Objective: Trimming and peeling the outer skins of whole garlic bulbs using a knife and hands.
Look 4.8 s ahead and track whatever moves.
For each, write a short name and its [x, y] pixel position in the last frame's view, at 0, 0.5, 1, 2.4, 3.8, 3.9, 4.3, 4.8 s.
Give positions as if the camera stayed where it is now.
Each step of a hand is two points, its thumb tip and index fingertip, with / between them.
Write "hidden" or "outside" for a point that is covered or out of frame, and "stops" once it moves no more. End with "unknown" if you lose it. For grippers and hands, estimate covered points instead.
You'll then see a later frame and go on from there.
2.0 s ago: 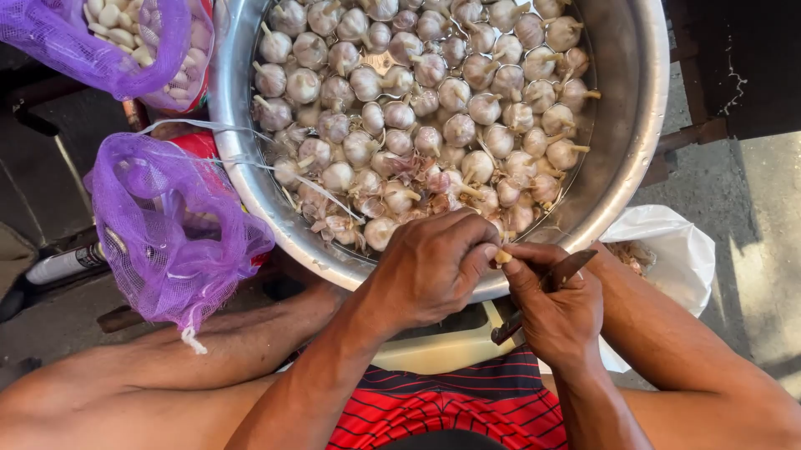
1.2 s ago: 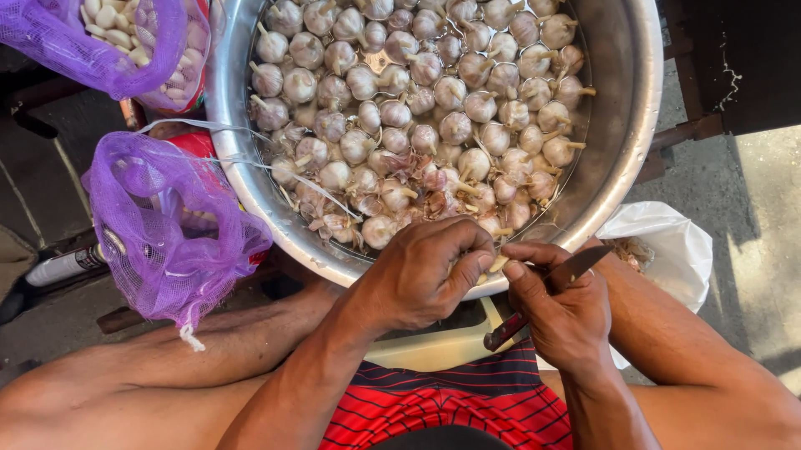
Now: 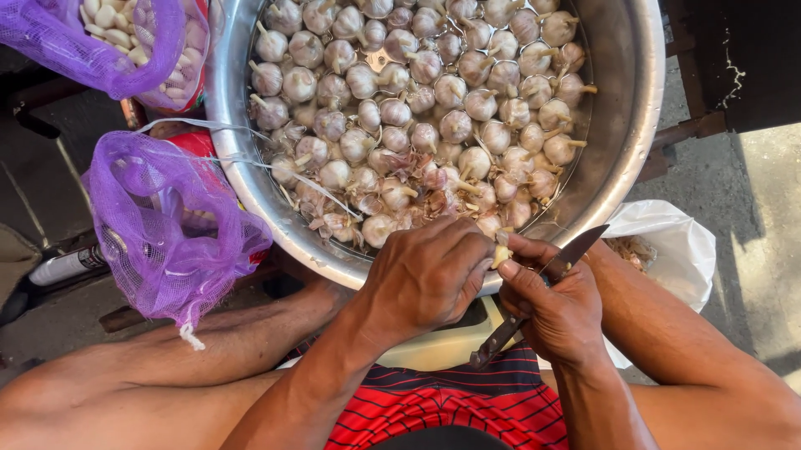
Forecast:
small dark-handled knife: [538, 294] [539, 289] [533, 289] [550, 286] [492, 233] [439, 222] [440, 218] [503, 270]
garlic clove: [501, 255] [495, 257] [492, 249] [515, 261] [429, 220] [367, 208] hidden hidden
left hand: [491, 260]/[482, 258] [454, 222]/[472, 205] [477, 245]/[485, 246] [496, 267]/[497, 273] [419, 225]/[417, 228] [419, 230]/[420, 233] [410, 212]/[412, 211] [448, 201]/[451, 224]
right hand: [501, 269]/[504, 244] [494, 269]/[506, 238] [498, 265]/[504, 241] [517, 266]/[530, 252] [426, 223]/[450, 211] [373, 206]/[382, 197] [359, 186]/[376, 167] [467, 249]/[473, 228]

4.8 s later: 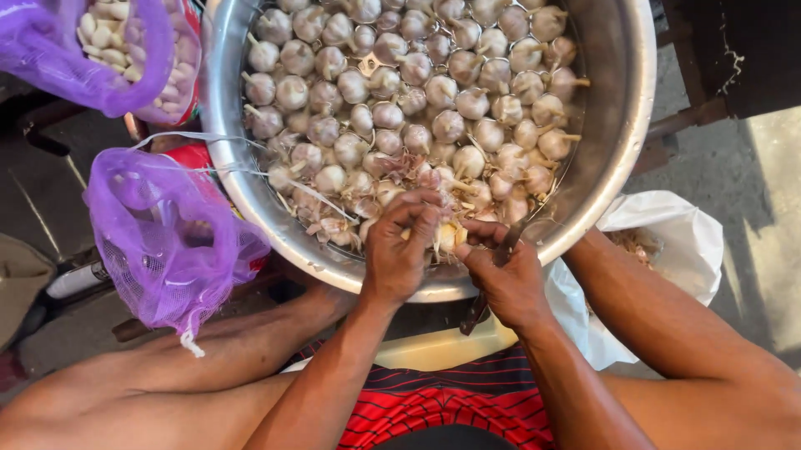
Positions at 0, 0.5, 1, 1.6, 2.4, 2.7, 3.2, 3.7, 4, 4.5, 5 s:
small dark-handled knife: [497, 270] [497, 264] [495, 265] [505, 262] [506, 288] [473, 263] [458, 273] [460, 275] [460, 280] [464, 310] [479, 305]
partial garlic bulb: [446, 235] [441, 240] [429, 250] [396, 245] [414, 256] [404, 253] [410, 256] [410, 264] [402, 272] [406, 271] [404, 253]
left hand: [434, 204]/[440, 227] [455, 260]/[451, 214] [432, 260]/[439, 227] [403, 242]/[432, 226] [437, 242]/[440, 229] [420, 236]/[425, 221] [423, 248]/[433, 232] [429, 255]/[436, 243] [427, 264]/[434, 251] [427, 270]/[434, 254] [435, 253]/[429, 246]
right hand: [460, 250]/[466, 229] [466, 250]/[468, 227] [448, 258]/[455, 233] [476, 263]/[461, 244] [476, 228]/[470, 239] [469, 240]/[444, 223] [445, 272]/[444, 238] [448, 274]/[449, 253] [449, 283]/[449, 265] [458, 273]/[456, 272] [460, 265]/[457, 263]

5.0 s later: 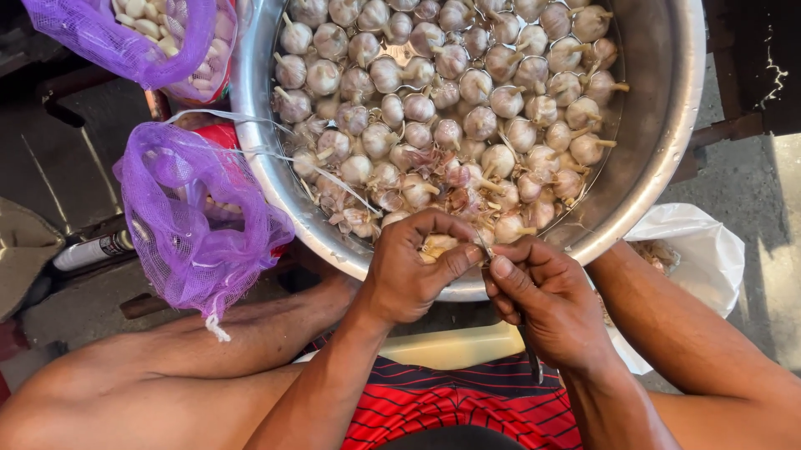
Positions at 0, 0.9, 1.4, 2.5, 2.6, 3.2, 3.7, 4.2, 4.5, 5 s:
small dark-handled knife: [514, 306] [537, 291] [541, 287] [521, 260] [481, 245] [496, 245] [522, 279] [523, 283] stops
partial garlic bulb: [443, 247] [441, 250] [446, 259] [417, 223] [431, 227] [400, 227] [437, 243] [435, 252] stops
garlic clove: hidden [486, 261] [488, 257] [478, 235] [425, 227] hidden hidden hidden hidden hidden
left hand: [476, 250]/[470, 243] [474, 252]/[476, 236] [478, 257]/[485, 243] [428, 237]/[436, 225] [441, 242]/[442, 233] [417, 232]/[423, 205] [478, 258]/[472, 222] [463, 241]/[470, 250] [468, 252]/[472, 241] [460, 247]/[463, 251]
right hand: [497, 264]/[493, 261] [493, 270]/[506, 236] [484, 266]/[497, 243] [482, 241]/[481, 228] [429, 235]/[435, 222] [450, 212]/[453, 200] [490, 245]/[489, 235] [498, 246]/[491, 233] [499, 244]/[494, 231] [488, 261]/[492, 240]

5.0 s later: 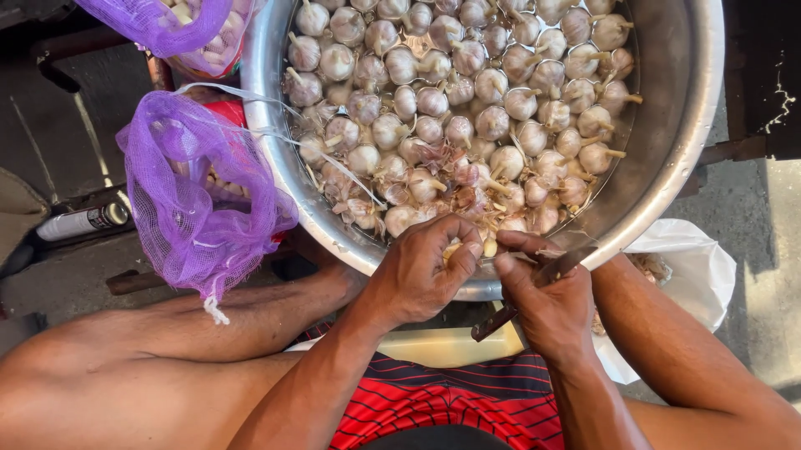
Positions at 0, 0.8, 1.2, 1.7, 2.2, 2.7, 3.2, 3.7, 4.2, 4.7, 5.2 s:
small dark-handled knife: [536, 288] [545, 289] [536, 297] [517, 303] [533, 299] [535, 289] [322, 225] [537, 266] [510, 287] [492, 307] [499, 270]
partial garlic bulb: [451, 251] [445, 253] [457, 263] [464, 258] [443, 252] [425, 228] [427, 232] [428, 235] [450, 223] [458, 221] [475, 237]
garlic clove: [489, 247] [507, 256] [510, 258] [495, 265] [507, 257] [504, 247] [227, 209] hidden hidden hidden hidden
left hand: [473, 246]/[474, 250] [467, 255]/[471, 250] [499, 271]/[502, 242] [485, 250]/[489, 252] [465, 249]/[480, 234] [431, 228]/[441, 208] [434, 235]/[431, 225] [433, 196]/[449, 207] [458, 231]/[451, 182] [466, 229]/[462, 199] [472, 245]/[479, 206]
right hand: [497, 262]/[502, 242] [517, 260]/[513, 250] [519, 264]/[516, 248] [507, 270]/[500, 256] [517, 264]/[506, 238] [510, 248]/[505, 237] [229, 199]/[247, 225] [528, 194]/[508, 220] [489, 229]/[483, 218] [506, 238]/[474, 235] [493, 270]/[491, 234]

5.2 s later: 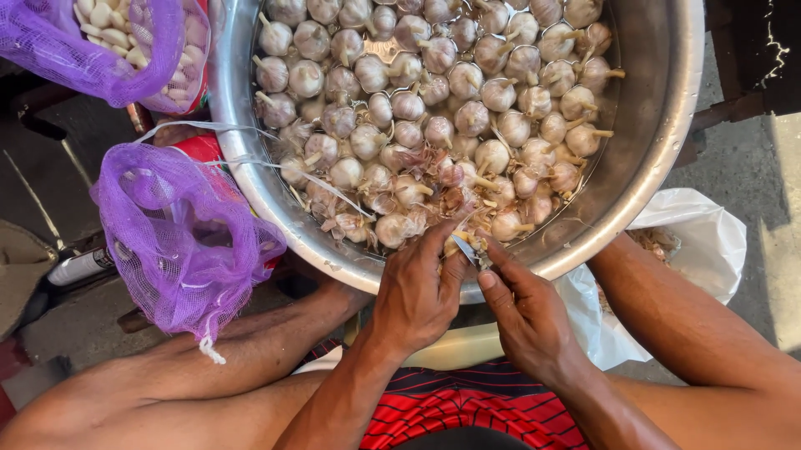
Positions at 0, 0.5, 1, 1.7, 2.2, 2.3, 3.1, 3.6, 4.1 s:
small dark-handled knife: [491, 275] [493, 279] [481, 281] [501, 292] [533, 329] [536, 329] [534, 282] [532, 289] [536, 294]
partial garlic bulb: [461, 245] [467, 260] [471, 282] [469, 274] [476, 275] [473, 274] [454, 281] [457, 281] [453, 286]
left hand: [459, 253]/[462, 213] [468, 268]/[465, 231] [475, 290]/[473, 264] [473, 287]/[469, 260] [484, 298]/[476, 253] [484, 292]/[473, 248] [473, 289]/[458, 269] [484, 288]/[472, 267] [457, 252]/[466, 250]
right hand: [484, 276]/[479, 237] [491, 287]/[488, 251] [481, 296]/[484, 273] [495, 288]/[498, 293] [516, 281]/[519, 282] [507, 283]/[509, 285] [489, 277]/[495, 274] [503, 270]/[496, 258] [495, 277]/[495, 248]

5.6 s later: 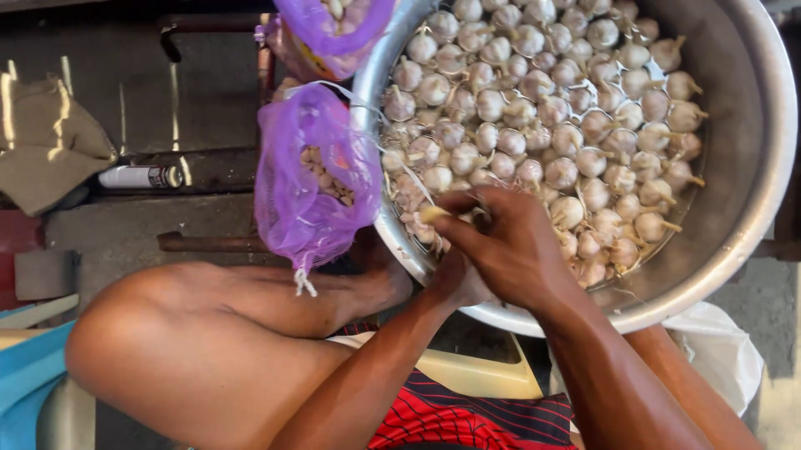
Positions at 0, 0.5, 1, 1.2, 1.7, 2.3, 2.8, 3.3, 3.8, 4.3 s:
small dark-handled knife: [482, 225] [579, 291] [582, 312] [579, 313] [583, 310] [592, 316] [589, 321] [587, 292] [521, 254] [569, 314]
partial garlic bulb: hidden [514, 248] [552, 275] [548, 276] [539, 267] [531, 270] [513, 269] [495, 248] [481, 243] [529, 287]
garlic clove: hidden hidden hidden hidden [550, 273] [557, 278] [553, 287] [551, 256] hidden hidden
left hand: [483, 249]/[478, 224] [522, 266]/[524, 234] [562, 283]/[555, 283] [551, 276]/[553, 277] [558, 276]/[557, 245] [548, 273]/[560, 255] [538, 280]/[541, 275] [496, 259]/[493, 246] [486, 259]/[482, 234] [545, 286]/[552, 281]
right hand: [430, 217]/[439, 199] [556, 252]/[553, 240] [563, 276]/[569, 281] [559, 277]/[565, 281] [547, 290]/[553, 271] [550, 295]/[571, 261] [554, 303]/[562, 285] [555, 265]/[553, 251] [479, 200]/[494, 180] [542, 281]/[540, 277]

